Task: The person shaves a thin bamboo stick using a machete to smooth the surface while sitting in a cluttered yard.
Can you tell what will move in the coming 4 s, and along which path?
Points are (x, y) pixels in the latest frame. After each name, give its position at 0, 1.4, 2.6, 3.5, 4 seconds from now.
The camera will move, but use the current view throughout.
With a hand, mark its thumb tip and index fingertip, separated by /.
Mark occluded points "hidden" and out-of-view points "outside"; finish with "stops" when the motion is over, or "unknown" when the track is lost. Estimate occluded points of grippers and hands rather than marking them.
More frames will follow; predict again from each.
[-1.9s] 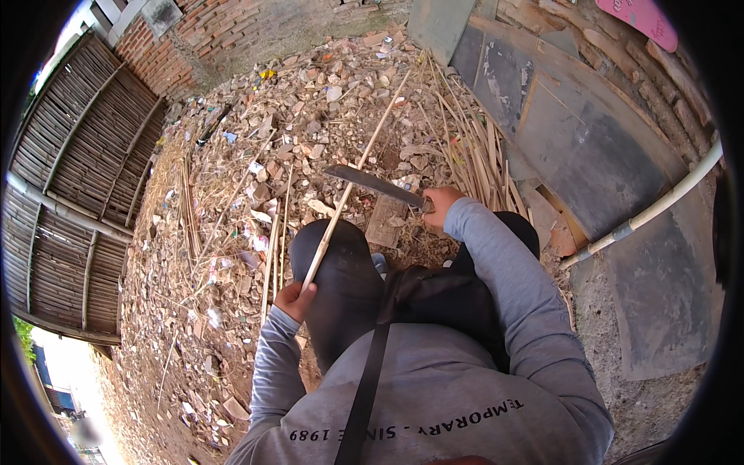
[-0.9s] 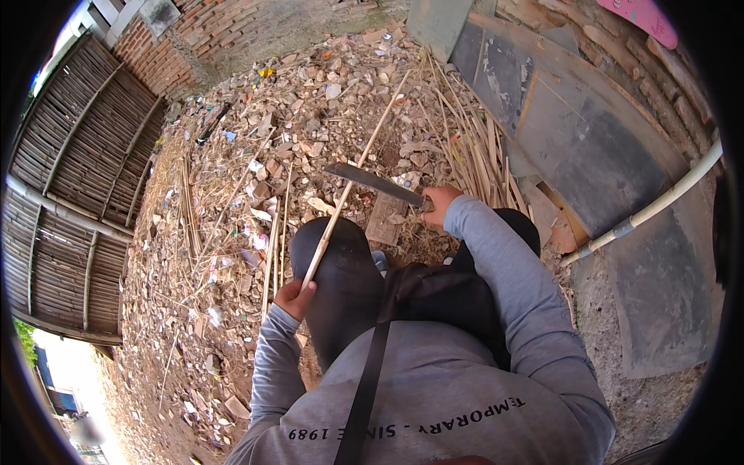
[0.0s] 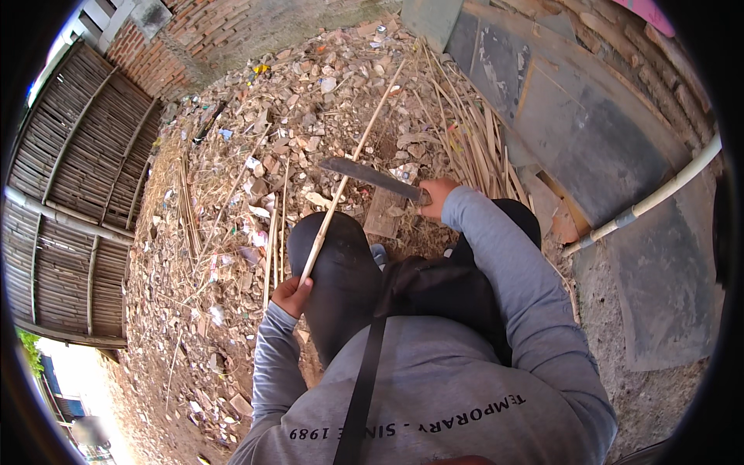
machete with dark steel blade: (378, 179) (374, 180) (389, 171) stops
right hand: (420, 211)/(423, 195) (419, 216)/(421, 196) (434, 198)/(436, 186) stops

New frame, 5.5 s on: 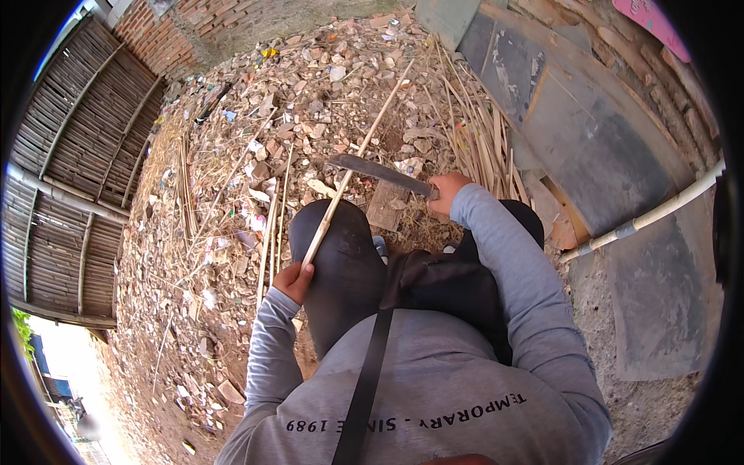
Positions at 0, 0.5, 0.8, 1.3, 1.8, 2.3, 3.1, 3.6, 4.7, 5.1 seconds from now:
thin pale bamboo stick: (350, 172) (347, 172) (344, 173) (342, 173) (341, 174) (340, 173) (341, 173) (339, 173) stops

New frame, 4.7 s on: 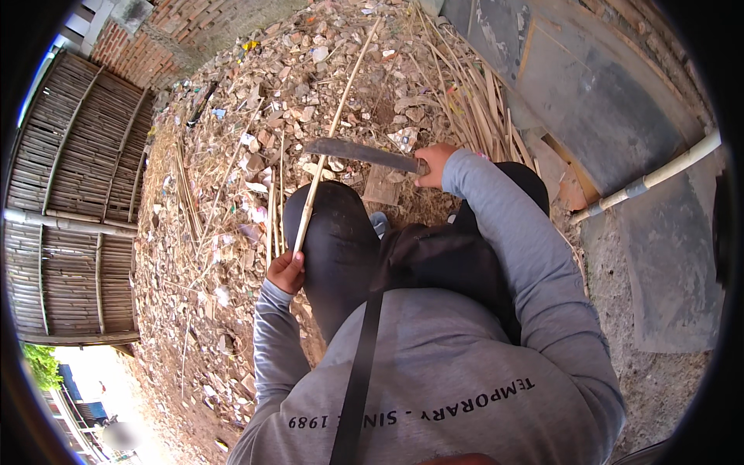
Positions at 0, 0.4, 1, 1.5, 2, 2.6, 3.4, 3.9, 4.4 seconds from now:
thin pale bamboo stick: (323, 156) (322, 156) (321, 157) (321, 158) (322, 157) (321, 157) (326, 157) (334, 166) (352, 130)
machete with dark steel blade: (366, 153) (366, 153) (366, 153) (367, 153) (367, 154) (366, 153) (371, 150) (377, 157) (383, 113)
right hand: (418, 184)/(421, 165) (418, 186)/(421, 167) (418, 185)/(421, 166) (418, 186)/(421, 166) (417, 186)/(419, 165) (418, 186)/(419, 165) (428, 170)/(430, 155) (430, 172)/(431, 158) (430, 146)/(438, 135)

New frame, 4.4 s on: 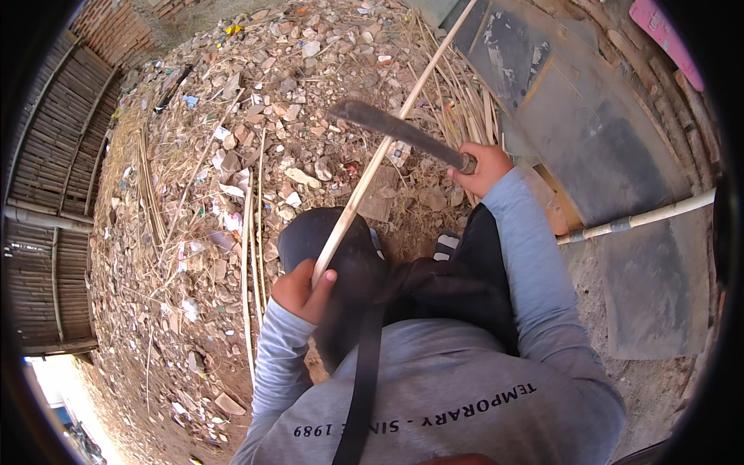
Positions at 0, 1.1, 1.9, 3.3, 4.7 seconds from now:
thin pale bamboo stick: (381, 151) (397, 191) (375, 176) (359, 182) (372, 215)
machete with dark steel blade: (406, 133) (405, 174) (392, 205) (400, 216) (411, 210)
left hand: (334, 273)/(316, 282) (345, 248)/(340, 242) (333, 286)/(316, 281) (332, 298)/(308, 294) (335, 280)/(315, 289)
right hand: (453, 176)/(460, 164) (464, 213)/(468, 195) (446, 226)/(445, 207) (443, 240)/(446, 226) (449, 236)/(453, 226)

